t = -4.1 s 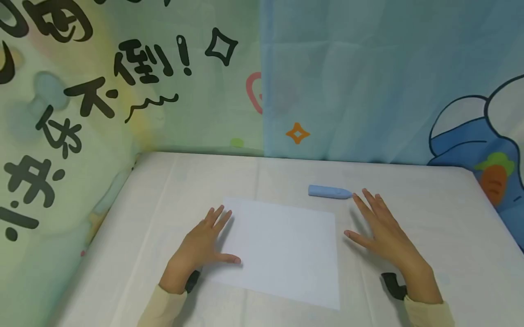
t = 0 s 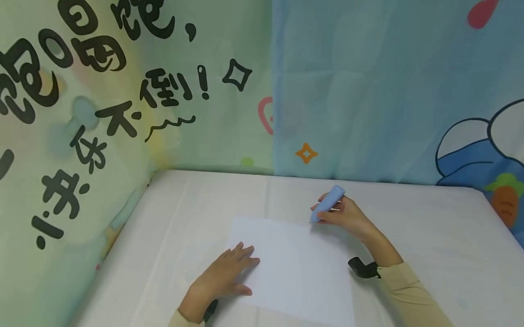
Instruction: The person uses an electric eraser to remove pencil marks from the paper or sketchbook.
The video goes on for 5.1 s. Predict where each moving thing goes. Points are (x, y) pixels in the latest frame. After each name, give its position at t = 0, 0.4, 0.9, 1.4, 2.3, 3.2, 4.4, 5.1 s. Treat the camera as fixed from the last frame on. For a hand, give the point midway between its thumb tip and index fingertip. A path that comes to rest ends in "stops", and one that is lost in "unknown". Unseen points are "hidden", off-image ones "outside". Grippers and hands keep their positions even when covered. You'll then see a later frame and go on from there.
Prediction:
light blue electric eraser: (328, 203) (320, 207) (317, 208) (316, 211) (321, 215) (308, 211) (291, 208) (290, 208)
right hand: (332, 205) (324, 208) (320, 209) (317, 212) (319, 216) (307, 213) (293, 208) (291, 210)

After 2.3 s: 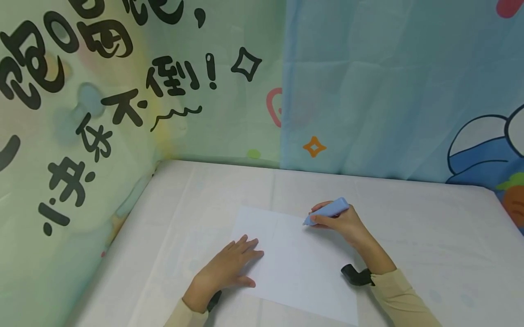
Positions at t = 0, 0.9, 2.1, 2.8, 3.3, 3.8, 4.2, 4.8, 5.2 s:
light blue electric eraser: (327, 211) (315, 207) (298, 203) stops
right hand: (325, 211) (313, 208) (299, 203) stops

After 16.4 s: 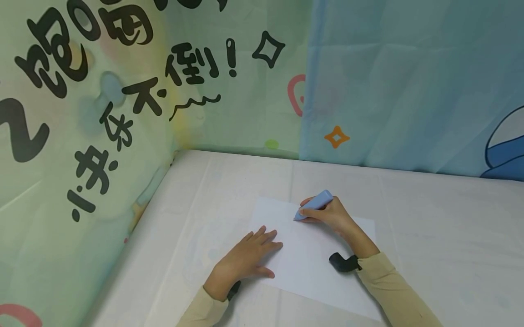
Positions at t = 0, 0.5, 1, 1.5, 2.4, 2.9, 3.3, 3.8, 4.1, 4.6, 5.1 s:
light blue electric eraser: (314, 204) (314, 206) (313, 207) (313, 208) stops
right hand: (315, 206) (314, 208) (314, 209) (314, 210) (313, 212) stops

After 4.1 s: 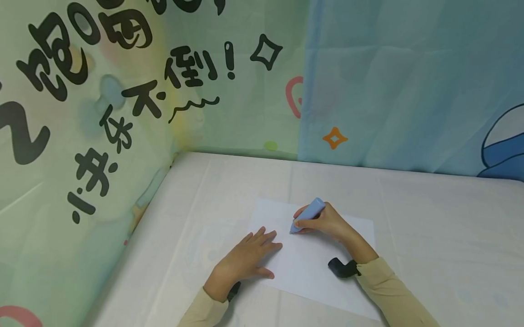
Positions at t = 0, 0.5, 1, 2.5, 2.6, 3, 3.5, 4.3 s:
light blue electric eraser: (308, 214) (309, 212) (310, 211) (310, 212) (310, 212) (312, 209) (314, 207) (319, 203)
right hand: (310, 217) (311, 216) (312, 214) (312, 214) (312, 214) (312, 212) (314, 209) (319, 201)

